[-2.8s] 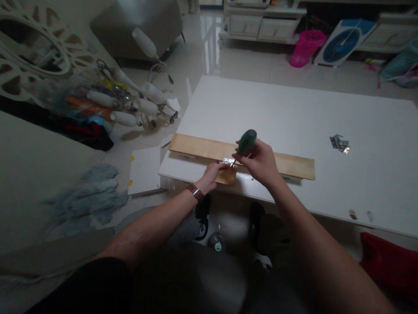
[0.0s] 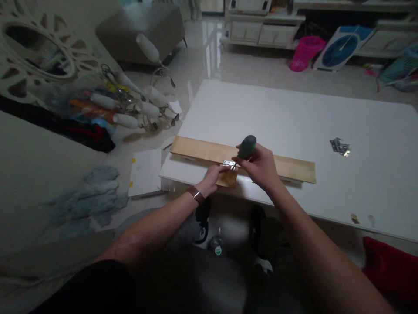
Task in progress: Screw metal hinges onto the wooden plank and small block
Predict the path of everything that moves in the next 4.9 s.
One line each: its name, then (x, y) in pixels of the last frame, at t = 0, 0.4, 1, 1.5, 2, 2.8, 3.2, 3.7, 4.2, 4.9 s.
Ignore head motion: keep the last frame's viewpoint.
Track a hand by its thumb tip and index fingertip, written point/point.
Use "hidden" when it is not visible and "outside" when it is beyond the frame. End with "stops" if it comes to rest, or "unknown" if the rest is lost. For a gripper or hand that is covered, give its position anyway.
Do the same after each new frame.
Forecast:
green-handled screwdriver: (245, 150) (245, 149) (247, 149) (246, 149) (244, 149) (248, 148) (266, 147) (259, 160) (262, 160) (304, 151)
right hand: (233, 158)/(236, 153) (236, 160)/(234, 150) (235, 158)/(235, 149) (235, 158)/(236, 153) (234, 157)/(240, 156) (237, 155)/(243, 154) (254, 155)/(257, 155) (255, 170)/(261, 169) (256, 167)/(261, 168) (286, 154)/(290, 153)

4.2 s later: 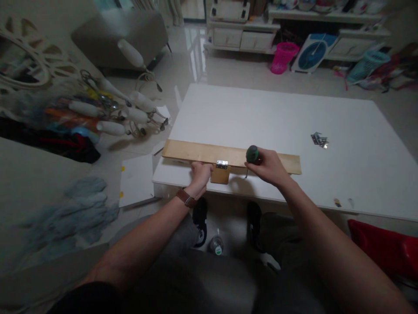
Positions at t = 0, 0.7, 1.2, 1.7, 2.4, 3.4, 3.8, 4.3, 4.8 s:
green-handled screwdriver: (252, 156) (288, 144) (286, 145) (290, 146) (292, 148) (284, 161) (273, 168) (280, 185) (267, 174)
left hand: (212, 169)/(204, 165) (239, 181)/(243, 167) (243, 179)/(245, 172) (244, 176)/(244, 181) (238, 163)/(240, 155) outside/(166, 285) (178, 298)/(182, 271) (210, 302)/(219, 275) (202, 289)/(212, 266)
right hand: (247, 164)/(252, 164) (272, 149)/(276, 147) (270, 149)/(274, 147) (273, 150)/(276, 148) (278, 151)/(281, 151) (274, 164)/(274, 162) (262, 170)/(263, 168) (266, 187)/(271, 187) (255, 178)/(259, 178)

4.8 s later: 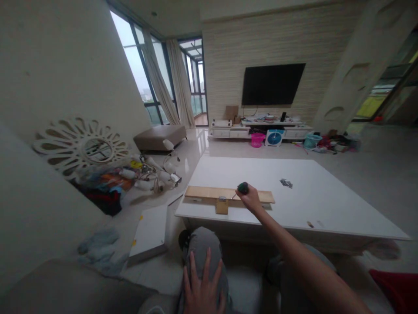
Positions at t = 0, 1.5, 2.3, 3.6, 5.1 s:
green-handled screwdriver: (242, 189) (235, 181) (232, 182) (229, 183) (225, 181)
right hand: (237, 191)/(240, 192) (228, 182)/(231, 183) (225, 183)/(228, 184) (224, 184)/(227, 186) (223, 186)/(224, 182)

